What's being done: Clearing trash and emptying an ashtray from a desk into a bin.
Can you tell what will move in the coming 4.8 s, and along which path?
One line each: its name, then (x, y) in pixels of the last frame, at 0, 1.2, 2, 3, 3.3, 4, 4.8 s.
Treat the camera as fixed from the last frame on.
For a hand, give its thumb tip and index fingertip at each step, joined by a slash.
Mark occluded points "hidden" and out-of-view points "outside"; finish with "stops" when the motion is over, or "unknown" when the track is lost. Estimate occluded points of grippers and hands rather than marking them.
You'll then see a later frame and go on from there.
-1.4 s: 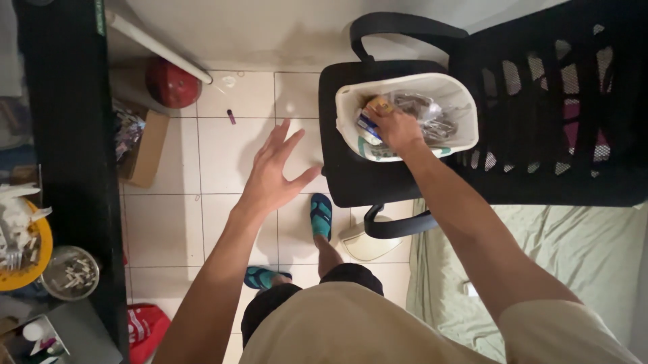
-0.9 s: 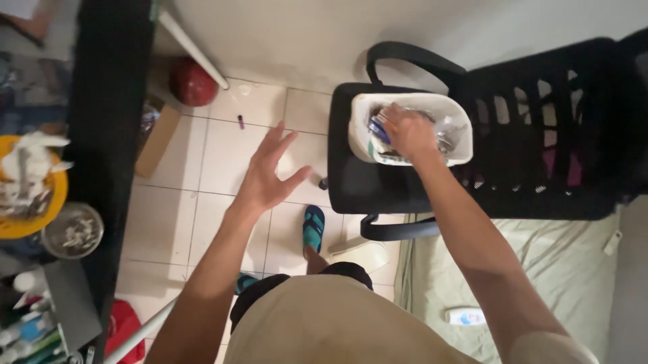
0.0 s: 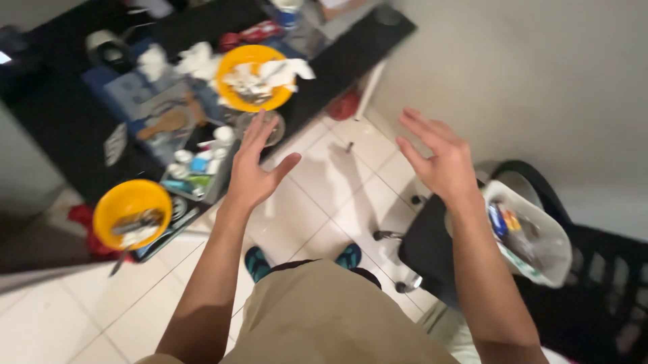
dark plastic wrapper: (137, 221) (137, 221) (128, 232) (103, 222) (117, 200) (306, 156) (537, 215)
left hand: (298, 158)/(276, 118) (64, 288)/(19, 276) (49, 294)/(17, 286) (53, 281)/(18, 270) (75, 252)/(41, 233) (215, 197)/(193, 163) (413, 183)/(411, 147)
right hand: (400, 140)/(403, 115) (121, 234)/(99, 210) (140, 237)/(117, 224) (115, 226)/(94, 213) (130, 208)/(108, 189) (308, 180)/(309, 144) (530, 231)/(556, 210)

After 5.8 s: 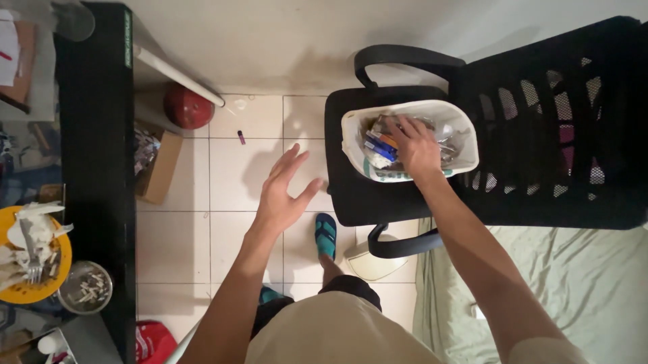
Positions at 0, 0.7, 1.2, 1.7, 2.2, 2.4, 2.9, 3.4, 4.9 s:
left hand: (319, 183)/(308, 153) (311, 178)/(299, 145) (239, 211)/(214, 180) (42, 359)/outside outside outside outside outside outside
right hand: (402, 144)/(390, 118) (390, 136)/(386, 113) (314, 151)/(305, 129) (147, 258)/(125, 237) outside outside outside outside outside

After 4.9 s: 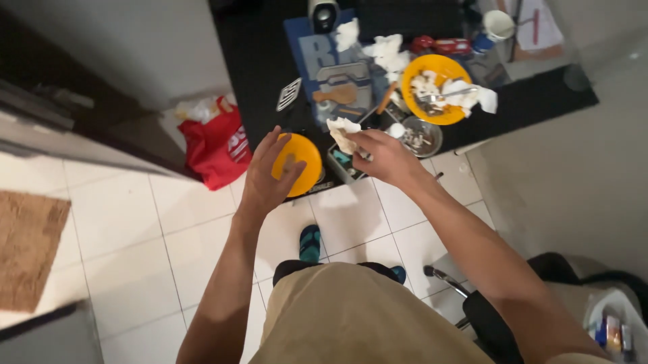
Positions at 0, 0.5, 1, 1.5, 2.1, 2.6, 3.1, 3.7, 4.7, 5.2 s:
crumpled stained tissue: (344, 134) (489, 159) (643, 229) outside outside outside hidden hidden hidden hidden
left hand: (303, 165)/(290, 138) (406, 181)/(408, 146) (533, 214)/(547, 182) outside outside outside outside (557, 234)/(567, 202) (409, 116)/(400, 87) (387, 110)/(371, 85)
right hand: (357, 157)/(348, 136) (490, 189)/(500, 163) (638, 261)/outside outside outside outside outside outside (496, 116)/(501, 93) (431, 101)/(427, 87)

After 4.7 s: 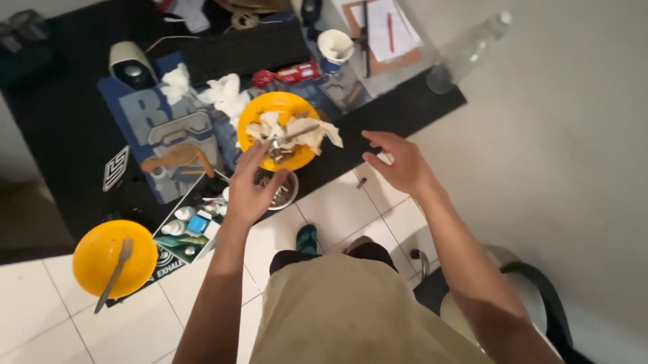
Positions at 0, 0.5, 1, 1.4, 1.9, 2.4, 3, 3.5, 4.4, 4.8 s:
shiny metal fork: (294, 135) (294, 135) (284, 144) (275, 134) (157, 184) (78, 278) (95, 271) (114, 261) (115, 272) (115, 272)
long white tissue: (314, 131) (314, 131) (314, 131) (314, 131) (314, 131) (314, 131) (314, 131) (314, 131) (314, 148) (315, 156)
left hand: (285, 173)/(267, 144) (261, 171)/(237, 148) (259, 181)/(230, 166) (246, 181)/(215, 168) (135, 265)/(94, 257) outside outside outside (155, 237)/(128, 215) (223, 196)/(206, 173)
right hand: (365, 156)/(365, 131) (315, 137)/(308, 124) (309, 140)/(303, 135) (293, 121)/(292, 121) (188, 166)/(184, 157) (87, 254)/(88, 245) (97, 251)/(101, 243) (128, 245)/(120, 228) (234, 177)/(232, 161) (307, 163)/(301, 143)

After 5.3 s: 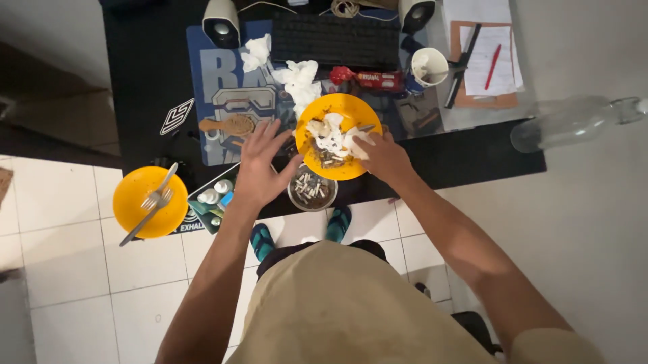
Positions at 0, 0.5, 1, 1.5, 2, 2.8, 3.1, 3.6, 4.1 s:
long white tissue: (358, 143) (352, 141) (366, 137) (400, 209) (477, 342) outside outside outside outside
left hand: (298, 159)/(288, 132) (301, 164)/(290, 139) (300, 176)/(297, 149) (318, 229)/(325, 202) (392, 328)/(409, 301) outside outside outside outside
right hand: (362, 163)/(355, 137) (364, 155)/(360, 148) (371, 161)/(368, 149) (395, 251)/(400, 237) outside outside outside outside outside

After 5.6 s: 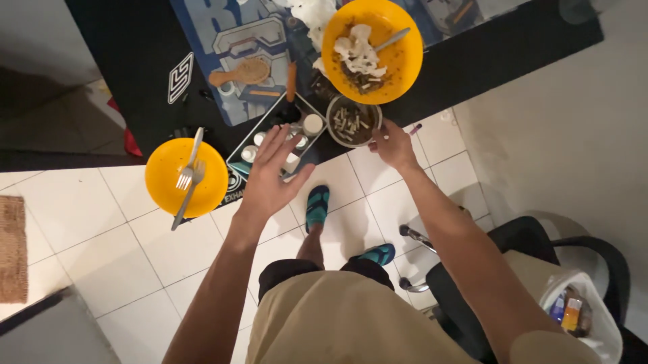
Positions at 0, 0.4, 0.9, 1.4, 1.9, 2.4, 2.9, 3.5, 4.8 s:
round metal ashtray: (353, 120) (363, 133) (456, 181) (631, 355) outside outside outside outside outside
left hand: (310, 167)/(299, 137) (321, 167)/(314, 136) (411, 190)/(416, 162) (583, 319)/(603, 296) outside outside outside outside outside
right hand: (374, 131)/(375, 121) (385, 142)/(382, 135) (483, 200)/(483, 185) outside outside outside outside outside outside

